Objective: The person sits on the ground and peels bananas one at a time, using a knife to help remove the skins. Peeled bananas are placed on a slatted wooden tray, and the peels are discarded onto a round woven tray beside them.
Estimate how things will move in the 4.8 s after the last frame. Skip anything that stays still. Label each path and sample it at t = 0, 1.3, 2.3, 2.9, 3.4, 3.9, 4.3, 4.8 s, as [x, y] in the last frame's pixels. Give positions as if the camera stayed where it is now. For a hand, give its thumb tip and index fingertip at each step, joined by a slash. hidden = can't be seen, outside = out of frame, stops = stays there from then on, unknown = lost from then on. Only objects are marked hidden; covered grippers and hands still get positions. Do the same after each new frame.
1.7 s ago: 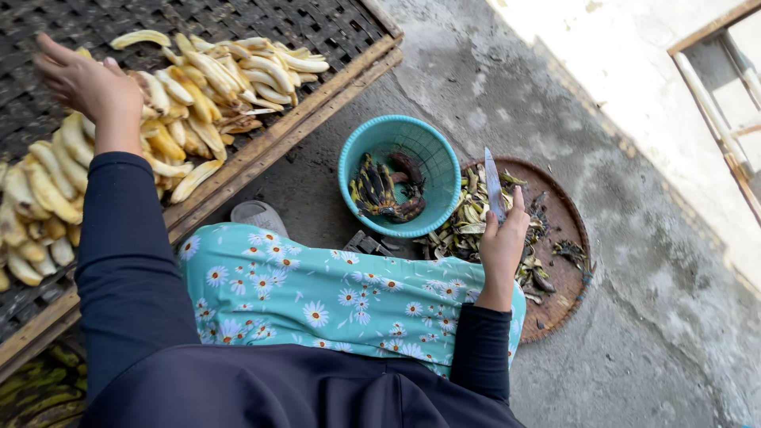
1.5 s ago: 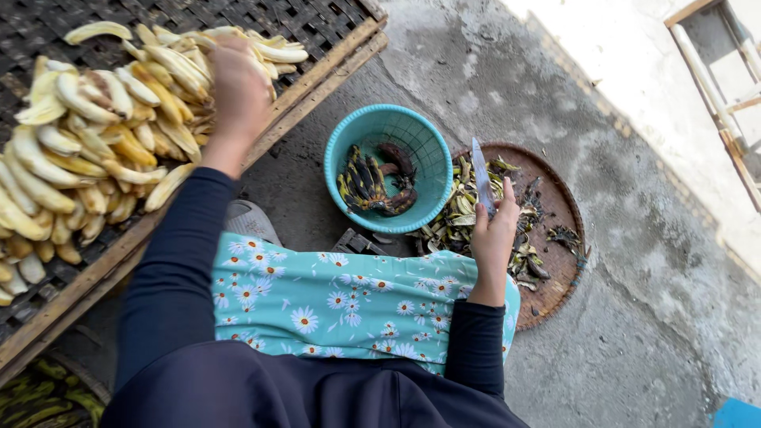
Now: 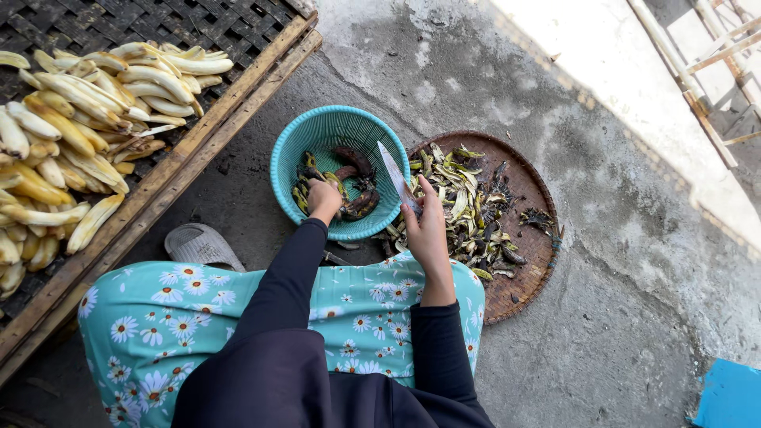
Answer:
kitchen knife: [401, 184] [491, 202] [441, 194] [513, 219] [429, 223] [462, 222] [501, 217] [437, 215]
small banana: [316, 182] [370, 225] [405, 239] [370, 192] [389, 212] [391, 226] [405, 229] [404, 217]
left hand: [333, 177]/[312, 179] [371, 228]/[380, 219] [407, 230]/[410, 208] [351, 181]/[368, 169] [379, 188]/[388, 193] [398, 260]/[398, 215] [409, 262]/[415, 218] [382, 192]/[399, 187]
right hand: [405, 206]/[423, 176] [482, 195]/[493, 190] [415, 214]/[415, 213] [494, 211]/[494, 199] [418, 223]/[418, 217] [451, 206]/[452, 205] [488, 209]/[491, 201] [423, 214]/[429, 212]

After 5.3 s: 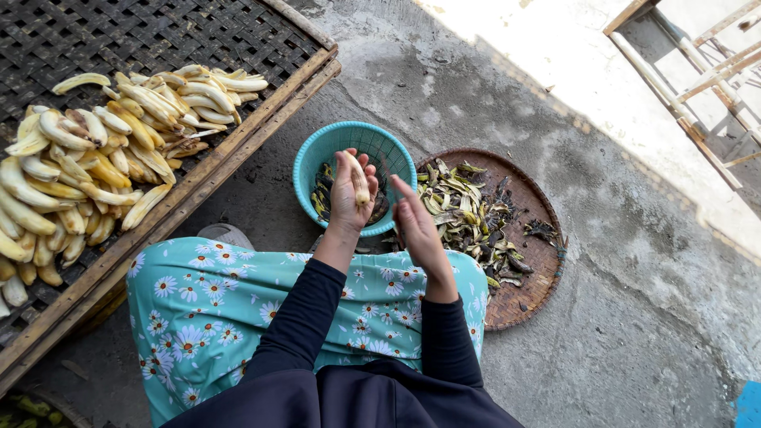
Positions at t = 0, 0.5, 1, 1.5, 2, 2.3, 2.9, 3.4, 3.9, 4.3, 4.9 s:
kitchen knife: [397, 214] [340, 205] [345, 203] [353, 195] [341, 182] [381, 167] [409, 156] [424, 156] [427, 156] [424, 154] [392, 171]
small banana: [358, 180] [326, 172] [336, 181] [346, 204] [314, 208] [146, 156] [49, 152] stops
small banana: hidden hidden hidden hidden hidden hidden hidden hidden hidden [338, 190] [381, 183]
left hand: [337, 152]/[353, 149] [300, 142]/[319, 129] [313, 149]/[331, 150] [344, 173]/[349, 171] [329, 182]/[335, 175] [167, 142]/[150, 131] [76, 68]/[61, 45] [376, 184]/[380, 183] [351, 202]/[349, 183] [352, 200]/[344, 197] [381, 169]/[387, 165]
right hand: [401, 206]/[395, 181] [358, 227]/[353, 192] [364, 221]/[359, 189] [367, 216]/[362, 185] [357, 201]/[351, 167] [388, 188]/[402, 155] [411, 175]/[430, 148] [426, 174]/[442, 152] [429, 175]/[444, 152] [425, 176]/[441, 153] [398, 189]/[409, 156]

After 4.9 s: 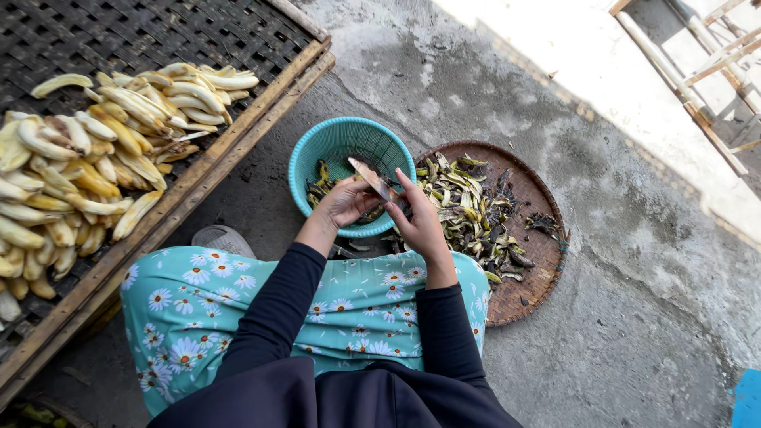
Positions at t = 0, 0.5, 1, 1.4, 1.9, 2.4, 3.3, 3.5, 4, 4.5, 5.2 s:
kitchen knife: [380, 187] [371, 186] [462, 219] [385, 190] [379, 195] [486, 172] [416, 174] [427, 176] [461, 176] [445, 174] [487, 194]
small banana: [371, 193] [367, 203] [378, 213] [382, 208] [382, 210] [385, 204] [393, 202] [392, 203] [406, 194] [430, 192] [399, 177]
left hand: [370, 178]/[376, 173] [368, 199]/[371, 177] [376, 207]/[384, 194] [376, 193]/[391, 192] [376, 196]/[389, 194] [384, 190]/[396, 186] [384, 186]/[394, 175] [381, 185]/[397, 177] [391, 183]/[405, 173] [435, 198]/[429, 190] [392, 168]/[395, 160]
right hand: [387, 206]/[398, 170] [385, 210]/[381, 196] [481, 183]/[491, 185] [402, 216]/[404, 181] [395, 216]/[394, 184] [477, 183]/[489, 167] [406, 194]/[404, 195] [413, 195]/[409, 196] [445, 186]/[443, 190] [437, 188]/[440, 183] [470, 189]/[483, 180]

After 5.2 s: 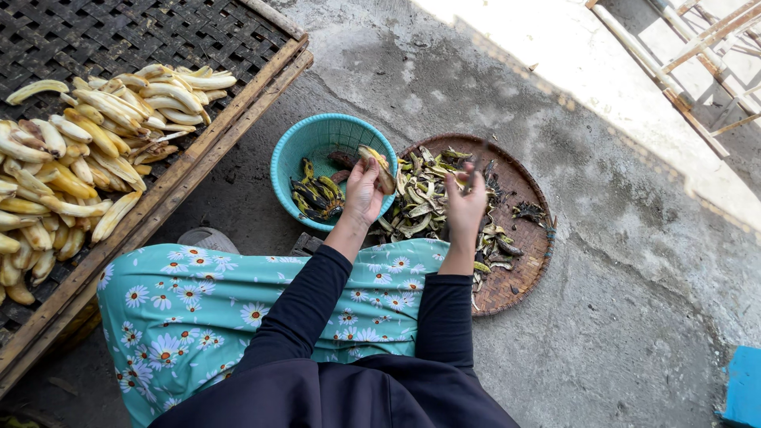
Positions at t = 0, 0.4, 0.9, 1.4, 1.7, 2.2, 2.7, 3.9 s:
kitchen knife: [466, 181] [419, 165] [469, 158] [338, 196] [321, 184] [330, 177] [321, 172] [386, 143]
small banana: [379, 169] [398, 184] [371, 180] [321, 157] [314, 154] [334, 170] [329, 186] [97, 100]
left hand: [372, 160]/[374, 153] [387, 169]/[395, 161] [364, 162]/[369, 153] [293, 134]/[308, 121] [284, 130]/[300, 120] [312, 144]/[325, 142] [305, 164]/[319, 157] [159, 64]/[136, 45]
right hand: [448, 177]/[462, 167] [416, 182]/[416, 176] [449, 168]/[467, 160] [345, 206]/[340, 173] [340, 206]/[332, 173] [348, 198]/[343, 167] [340, 199]/[332, 167] [391, 167]/[403, 135]

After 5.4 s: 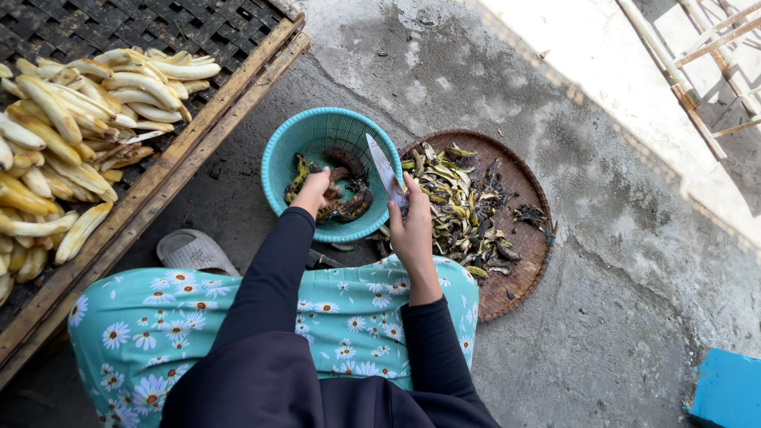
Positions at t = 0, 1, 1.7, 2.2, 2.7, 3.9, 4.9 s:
kitchen knife: [389, 177] [355, 201] [471, 180] [411, 222] [367, 203] [417, 216] [445, 198]
small banana: [321, 181] [334, 201] [381, 240] [374, 200] [367, 206] [388, 196] [387, 192]
left hand: [330, 165]/[334, 177] [355, 197]/[354, 190] [379, 241]/[392, 239] [391, 202]/[380, 181] [378, 200]/[373, 185] [396, 205]/[394, 197] [391, 198]/[391, 181]
right hand: [391, 202]/[406, 173] [365, 225]/[371, 200] [466, 183]/[478, 177] [413, 223]/[421, 185] [382, 235]/[381, 200] [409, 215]/[407, 207] [433, 202]/[425, 205]

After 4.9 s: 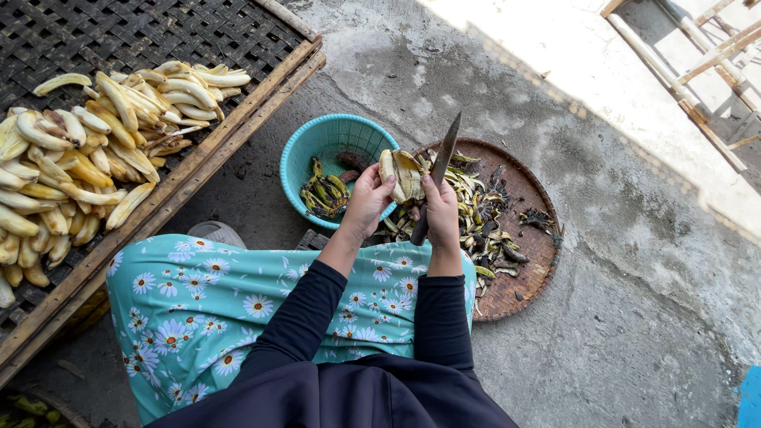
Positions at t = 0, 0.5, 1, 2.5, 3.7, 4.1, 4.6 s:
kitchen knife: [439, 172] [456, 172] [459, 196] [332, 188] [343, 186] [346, 181] [333, 160]
small banana: [388, 172] [399, 172] [377, 172] [328, 160] [346, 176] [353, 189] [338, 187]
left hand: [391, 176]/[392, 164] [405, 180]/[403, 170] [384, 165]/[387, 169] [294, 130]/[310, 125] [320, 142]/[333, 140] [338, 162]/[346, 154] [348, 164]/[350, 156]
right hand: [427, 176]/[421, 181] [443, 176]/[438, 182] [439, 184]/[459, 171] [352, 210]/[347, 175] [361, 206]/[356, 172] [363, 201]/[356, 169] [360, 193]/[355, 156]

